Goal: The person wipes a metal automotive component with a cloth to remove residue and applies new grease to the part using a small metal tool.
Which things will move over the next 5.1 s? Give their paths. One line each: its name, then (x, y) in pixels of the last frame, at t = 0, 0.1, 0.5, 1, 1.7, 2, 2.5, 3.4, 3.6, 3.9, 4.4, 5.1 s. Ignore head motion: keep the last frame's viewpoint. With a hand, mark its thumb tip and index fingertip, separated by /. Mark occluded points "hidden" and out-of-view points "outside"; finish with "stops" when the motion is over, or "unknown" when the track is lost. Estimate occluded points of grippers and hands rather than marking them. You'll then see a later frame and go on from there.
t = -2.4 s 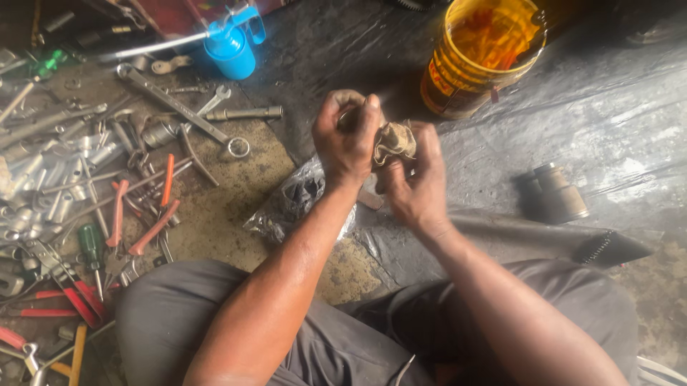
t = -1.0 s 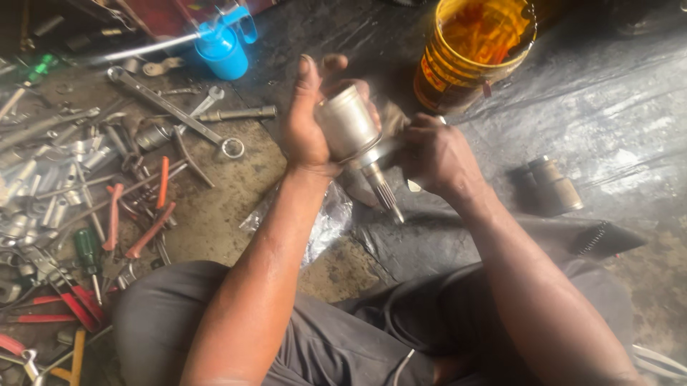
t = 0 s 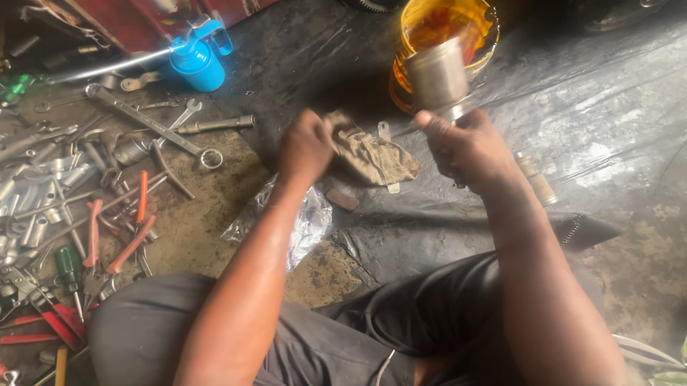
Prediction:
metal CV joint housing with splined shaft: (440, 86) (430, 94) (397, 129) (378, 147) (379, 142) (354, 162) (393, 116) (375, 139) (370, 159) (352, 170) (368, 121) (385, 132)
dirty beige rag: (370, 152) (360, 136) (333, 65) (353, 122) (344, 160) (325, 180) (351, 102) (322, 111) (358, 130) (369, 231) (381, 171) (326, 119)
left hand: (328, 122)/(324, 128) (315, 91)/(313, 99) (392, 121)/(391, 87) (358, 102)/(369, 107) (364, 102)/(372, 114) (339, 118)/(339, 137) (341, 99)/(371, 91) (376, 115)/(371, 94) (351, 156)/(373, 128) (347, 183)/(379, 148) (391, 147)/(390, 111) (361, 154)/(379, 126)
right hand: (424, 118)/(436, 137) (413, 123)/(422, 136) (382, 156)/(384, 167) (354, 180)/(366, 170) (365, 178)/(387, 165) (354, 193)/(380, 149) (367, 153)/(371, 161) (363, 159)/(372, 131) (359, 218)/(343, 204) (346, 221)/(327, 204) (366, 182)/(357, 148) (365, 185)/(359, 163)

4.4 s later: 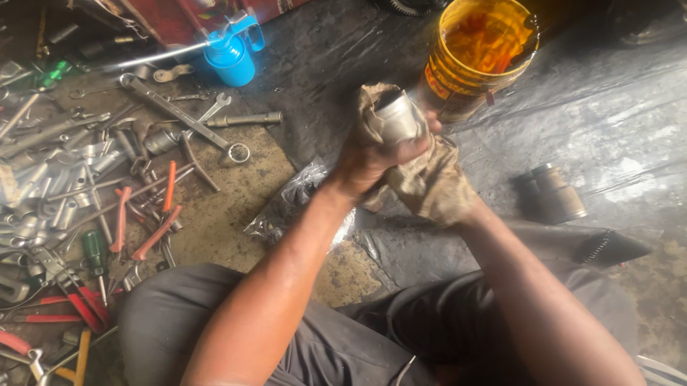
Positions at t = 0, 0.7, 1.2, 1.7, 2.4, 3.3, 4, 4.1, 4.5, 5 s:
metal CV joint housing with splined shaft: (398, 121) (415, 133) (418, 117) (421, 104) (415, 103) (350, 123) (383, 138) (378, 136) (380, 134) (369, 124)
dirty beige rag: (424, 172) (373, 117) (370, 177) (391, 200) (325, 214) stops
flat metal strip tool: (411, 182) (411, 182) (411, 182) (411, 182) (411, 182) (445, 109) (455, 140) (461, 130) (435, 161) (460, 122)
left hand: (422, 149)/(420, 113) (390, 154)/(407, 127) (391, 131)/(402, 126) (407, 126)/(405, 148) (387, 166)/(374, 144) (331, 79)/(349, 89) (377, 96)/(386, 113) (376, 91)/(382, 107) (389, 107)/(383, 120) (368, 83)/(380, 92)
right hand: (391, 183)/(384, 148) (392, 186)/(387, 163) (407, 164)/(397, 157) (408, 128)/(442, 118) (401, 136)/(424, 122) (432, 130)/(427, 128) (410, 141)/(407, 136) (417, 136)/(415, 131) (386, 159)/(378, 158) (413, 134)/(410, 130)

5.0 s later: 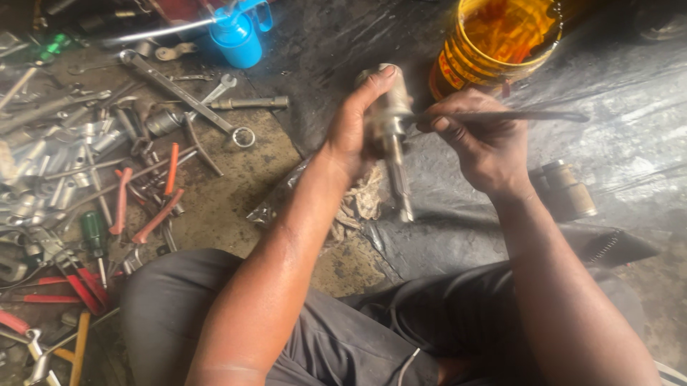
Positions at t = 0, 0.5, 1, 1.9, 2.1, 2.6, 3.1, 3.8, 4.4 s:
metal CV joint housing with splined shaft: (389, 116) (384, 115) (365, 102) (334, 81) (273, 51) hidden hidden (394, 128) (396, 129)
dirty beige rag: (356, 204) (356, 204) (356, 204) (369, 207) (382, 208) (368, 126) (397, 132) (476, 104) (450, 122)
flat metal strip tool: (499, 116) (423, 196) (428, 153) stops
left hand: (391, 73)/(400, 84) (389, 81)/(399, 85) (329, 60)/(372, 61) (273, 38)/(341, 37) (210, 31)/(276, 19) (398, 105)/(391, 106) (388, 103)/(403, 101) (370, 94)/(395, 98) (368, 96)/(399, 109)
right hand: (436, 128)/(433, 124) (404, 164)/(384, 156) (371, 194)/(380, 159) (386, 205)/(391, 201) (421, 189)/(415, 185) (394, 143)/(387, 100) (406, 109)/(416, 81) (477, 85)/(468, 88) (456, 105)/(456, 99)

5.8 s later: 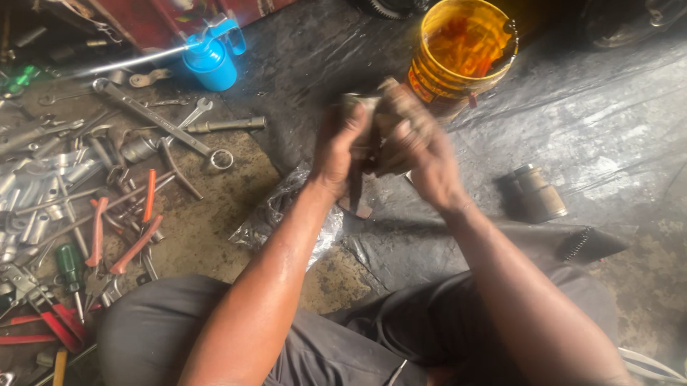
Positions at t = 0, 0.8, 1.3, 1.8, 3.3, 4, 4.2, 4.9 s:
metal CV joint housing with splined shaft: (362, 131) (340, 121) (379, 150) (370, 131) (360, 134) (330, 122) (328, 120) (384, 146)
dirty beige rag: (399, 129) (382, 157) (408, 134) (410, 137) (385, 152) (351, 274) (362, 276) (362, 276)
small brown sandpaper piece: (361, 210) (361, 210) (361, 210) (361, 210) (361, 210) (361, 210) (358, 208) (394, 112)
left hand: (346, 107)/(373, 109) (299, 92)/(342, 100) (362, 113)/(401, 125) (351, 107)/(387, 125) (328, 100)/(369, 123) (310, 87)/(343, 107) (290, 88)/(331, 104) (366, 115)/(390, 105)
right hand: (404, 127)/(395, 96) (398, 155)/(382, 134) (413, 127)/(412, 120) (410, 124)/(406, 108) (392, 146)/(393, 146) (376, 246)/(359, 236) (359, 210)/(378, 197) (399, 120)/(411, 120)

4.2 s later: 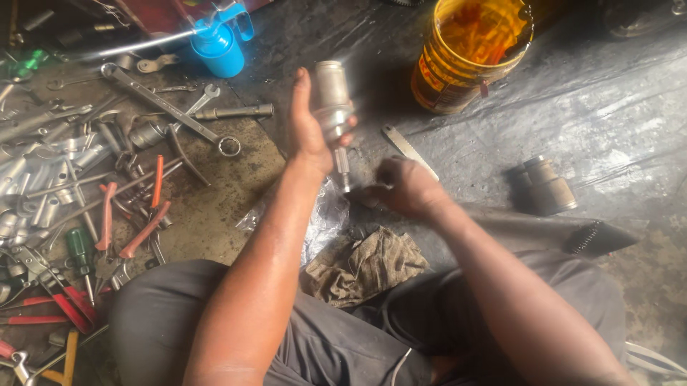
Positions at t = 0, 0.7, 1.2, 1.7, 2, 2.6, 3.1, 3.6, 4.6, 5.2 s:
metal CV joint housing with splined shaft: (334, 105) (392, 132) (388, 128) (387, 127) (386, 124) (386, 129) (387, 126) (386, 126) (385, 130) (380, 131)
small brown sandpaper piece: (363, 196) (404, 96) (408, 99) (409, 93) hidden hidden hidden (401, 96) hidden (401, 95)
left hand: (296, 70)/(337, 88) (374, 100)/(398, 90) (369, 98)/(397, 93) (364, 95)/(400, 105) (361, 97)/(394, 103) (371, 101)/(392, 97) (367, 107)/(386, 95) (365, 105)/(381, 89) (360, 103)/(383, 90) (360, 103)/(389, 103)
right hand: (364, 198)/(383, 185) (408, 105)/(420, 105) (404, 110)/(421, 111) (403, 108)/(421, 113) (394, 125)/(410, 128) (396, 107)/(415, 111) (399, 112)/(417, 115) (405, 117)/(416, 119) (395, 125)/(403, 122) (393, 112)/(413, 112)

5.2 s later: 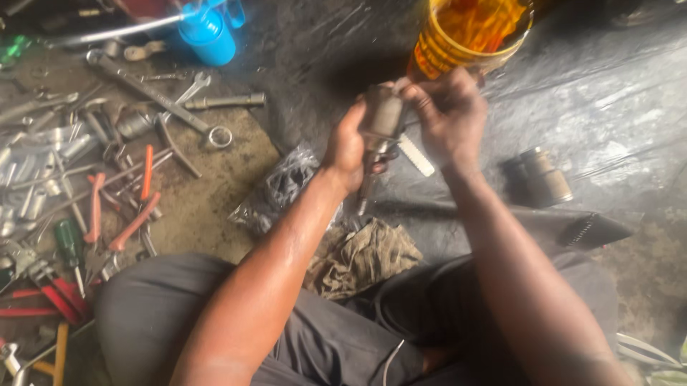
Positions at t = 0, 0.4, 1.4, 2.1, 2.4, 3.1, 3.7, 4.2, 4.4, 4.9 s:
metal CV joint housing with splined shaft: (381, 122) (378, 115) (380, 121) (380, 121) (382, 118) (381, 117) (385, 113) stops
small brown sandpaper piece: (404, 86) (390, 121) hidden hidden hidden hidden hidden hidden hidden hidden
left hand: (361, 93)/(391, 93) (355, 85)/(390, 88) (362, 90)/(397, 112) (359, 93)/(398, 115) (363, 94)/(399, 117) (359, 87)/(391, 118) (360, 86)/(394, 114) (365, 83)/(380, 63) (367, 89)/(383, 72) (367, 89)/(388, 74)
right hand: (395, 103)/(416, 103) (397, 110)/(416, 107) (397, 103)/(426, 105) (393, 109)/(415, 114) (396, 102)/(414, 104) (399, 100)/(416, 106) (402, 111)/(411, 107) (387, 106)/(403, 109) (390, 112)/(404, 116) (389, 112)/(409, 114)

